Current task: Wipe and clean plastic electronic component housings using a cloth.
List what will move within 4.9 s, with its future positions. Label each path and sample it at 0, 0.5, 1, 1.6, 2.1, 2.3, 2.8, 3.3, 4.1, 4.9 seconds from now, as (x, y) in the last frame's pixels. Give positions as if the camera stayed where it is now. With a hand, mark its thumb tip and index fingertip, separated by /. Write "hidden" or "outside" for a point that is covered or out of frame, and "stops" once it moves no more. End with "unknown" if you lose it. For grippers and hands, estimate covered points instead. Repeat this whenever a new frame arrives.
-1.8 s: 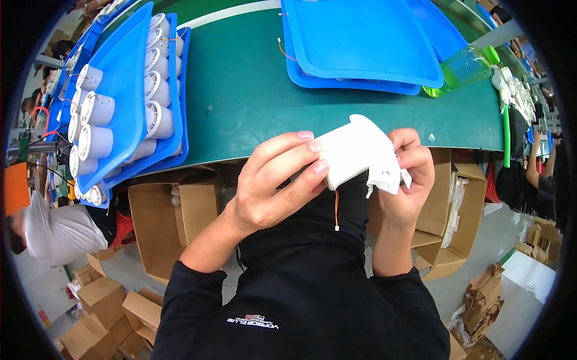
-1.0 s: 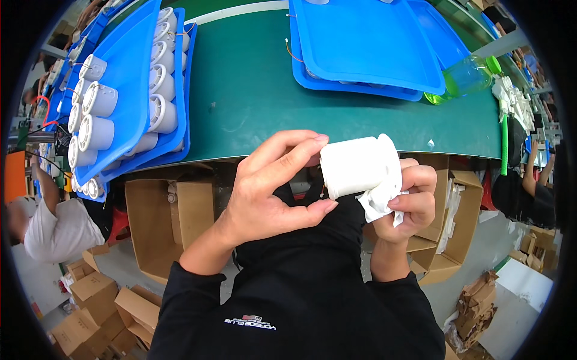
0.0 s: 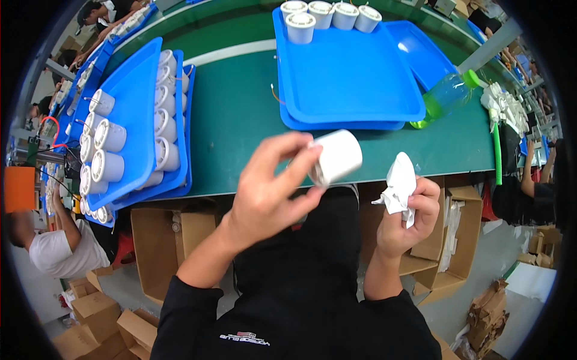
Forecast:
white cylindrical plastic housing: (335, 157) (338, 36) (334, 34) (330, 31) stops
white cylindrical plastic housing: (111, 136) (111, 136) (111, 136) (111, 136) (110, 134) (113, 112) (192, 138) (303, 217) (297, 148) (288, 151)
white wiping cloth: (398, 187) (409, 200) (411, 197) (354, 191) (336, 189) (341, 189) (341, 174) (313, 212) (308, 185) (368, 130)
left hand: (313, 180)/(321, 147) (339, 40)/(336, 25) (364, 36)/(359, 17) (110, 124)/(97, 109) (111, 131)/(108, 101) (112, 119)/(110, 84) (179, 160)/(187, 102) (279, 227)/(292, 195) (294, 183)/(270, 141) (263, 165)/(279, 146)
right hand: (382, 197)/(405, 201) (402, 205)/(417, 208) (409, 206)/(418, 204) (355, 199)/(365, 196) (340, 198)/(348, 194) (343, 198)/(351, 193) (335, 190)/(350, 185) (321, 212)/(305, 199) (305, 184)/(323, 175) (361, 132)/(371, 122)

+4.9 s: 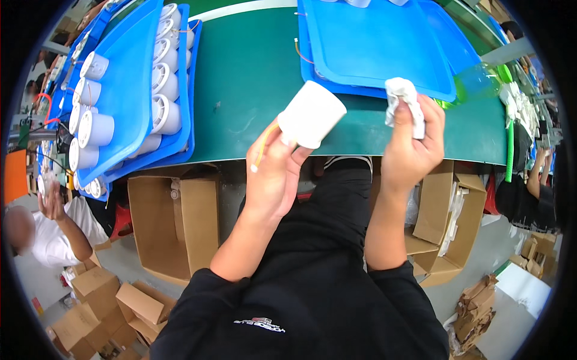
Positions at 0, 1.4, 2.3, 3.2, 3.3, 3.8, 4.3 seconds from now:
white cylindrical plastic housing: (312, 114) (340, 145) (325, 159) (251, 57) (257, 56) (278, 40) (392, 15)
white wiping cloth: (403, 102) (416, 127) (346, 176) (349, 217) (357, 207) (369, 192) (373, 188)
left hand: (283, 129)/(299, 109) (311, 169)/(321, 163) (300, 184)/(310, 182) (209, 83)/(250, 67) (216, 79)/(265, 67) (237, 57)/(290, 49) (394, 19)/outside
right hand: (394, 103)/(407, 94) (414, 130)/(426, 121) (355, 185)/(345, 172) (358, 213)/(350, 197) (368, 202)/(362, 188) (381, 185)/(377, 174) (379, 185)/(380, 173)

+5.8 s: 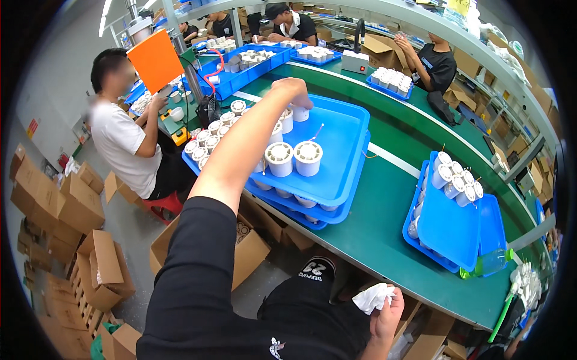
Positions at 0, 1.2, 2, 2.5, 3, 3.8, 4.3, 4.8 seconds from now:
white cylindrical plastic housing: (300, 111) (411, 271) (409, 296) (415, 257) (415, 259) (415, 273) stops
white wiping cloth: (373, 297) (416, 282) (426, 285) (468, 307) (455, 299) (452, 276) (455, 282) (417, 294)
left hand: (305, 108)/(296, 99) (402, 276)/(425, 254) (400, 307)/(421, 277) (411, 275)/(413, 243) (411, 277)/(412, 245) (403, 292)/(415, 257) (403, 291)/(415, 256) (399, 286)/(414, 266)
right hand: (384, 296)/(385, 291) (414, 289)/(422, 283) (426, 291)/(419, 274) (471, 316)/(478, 294) (456, 302)/(462, 293) (450, 277)/(459, 274) (454, 284)/(462, 281) (415, 293)/(427, 286)

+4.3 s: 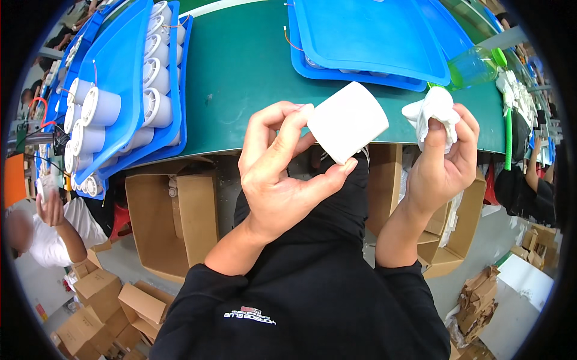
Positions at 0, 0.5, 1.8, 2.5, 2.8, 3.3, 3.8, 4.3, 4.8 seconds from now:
white cylindrical plastic housing: (347, 121) (354, 126) (298, 103) (318, 124) (271, 93) (329, 134) (332, 141) (326, 139) (273, 93)
white wiping cloth: (433, 114) (365, 165) (392, 131) (392, 133) (395, 131) (392, 151) (380, 136) (427, 114) (430, 119)
left hand: (342, 162)/(314, 102) (331, 157)/(324, 121) (304, 146)/(251, 93) (302, 148)/(297, 147) (295, 152)/(235, 88) (316, 154)/(312, 151) (314, 157)/(323, 160) (310, 156)/(313, 159) (275, 128)/(245, 85)
right hand: (433, 118)/(446, 110) (365, 159)/(375, 148) (397, 136)/(400, 119) (397, 137)/(401, 121) (400, 136)/(404, 118) (389, 156)/(406, 134) (370, 131)/(384, 108) (421, 108)/(430, 93) (431, 121)/(441, 96)

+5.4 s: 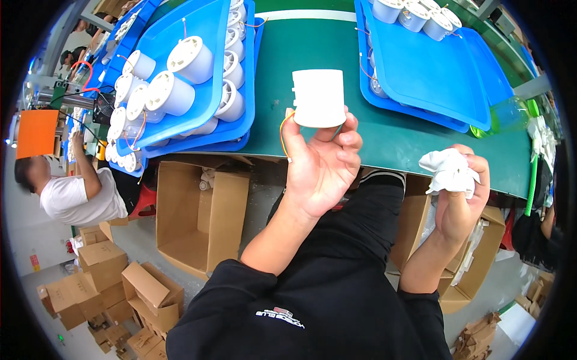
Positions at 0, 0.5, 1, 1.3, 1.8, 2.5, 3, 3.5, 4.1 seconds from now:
white cylindrical plastic housing: (318, 98) (336, 103) (368, 126) (361, 122) (357, 120) (330, 131) (327, 133) (348, 131) (370, 140)
white wiping cloth: (449, 172) (439, 173) (383, 110) (430, 92) (451, 111) (477, 128) (475, 131) (449, 152) (427, 97)
left hand: (287, 112)/(344, 107) (301, 115)/(359, 115) (331, 128)/(378, 138) (324, 127)/(380, 134) (318, 126)/(379, 133) (314, 142)/(374, 140) (329, 145)/(373, 144) (320, 138)/(383, 144) (324, 144)/(399, 152)
right hand: (451, 179)/(462, 160) (434, 175)/(448, 159) (400, 121)/(399, 99) (435, 96)/(443, 79) (449, 110)/(462, 97) (476, 128)/(483, 117) (476, 131)/(484, 117) (446, 150)/(462, 131) (431, 101)/(441, 81)

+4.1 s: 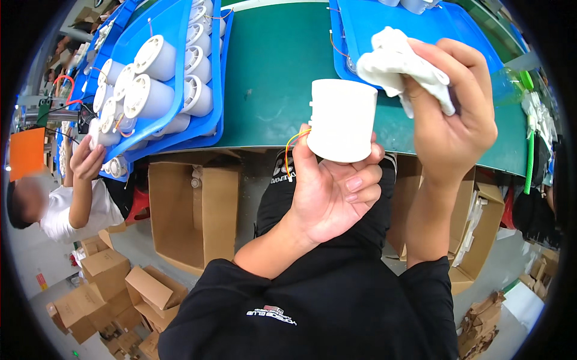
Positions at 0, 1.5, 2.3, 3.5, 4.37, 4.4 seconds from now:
white cylindrical plastic housing: (342, 120) (350, 132) (372, 156) (399, 91) (391, 92) (391, 91)
white wiping cloth: (399, 66) (379, 158) (403, 175) (471, 162) (450, 120) (452, 119)
left hand: (292, 129)/(376, 131) (311, 128)/(367, 132) (364, 184)/(349, 130) (374, 75)/(372, 65) (370, 104)/(365, 70) (369, 102)/(364, 68)
right hand: (405, 70)/(413, 44) (371, 151)/(379, 119) (396, 169)/(399, 151) (465, 158)/(459, 142) (436, 110)/(431, 91) (442, 110)/(436, 90)

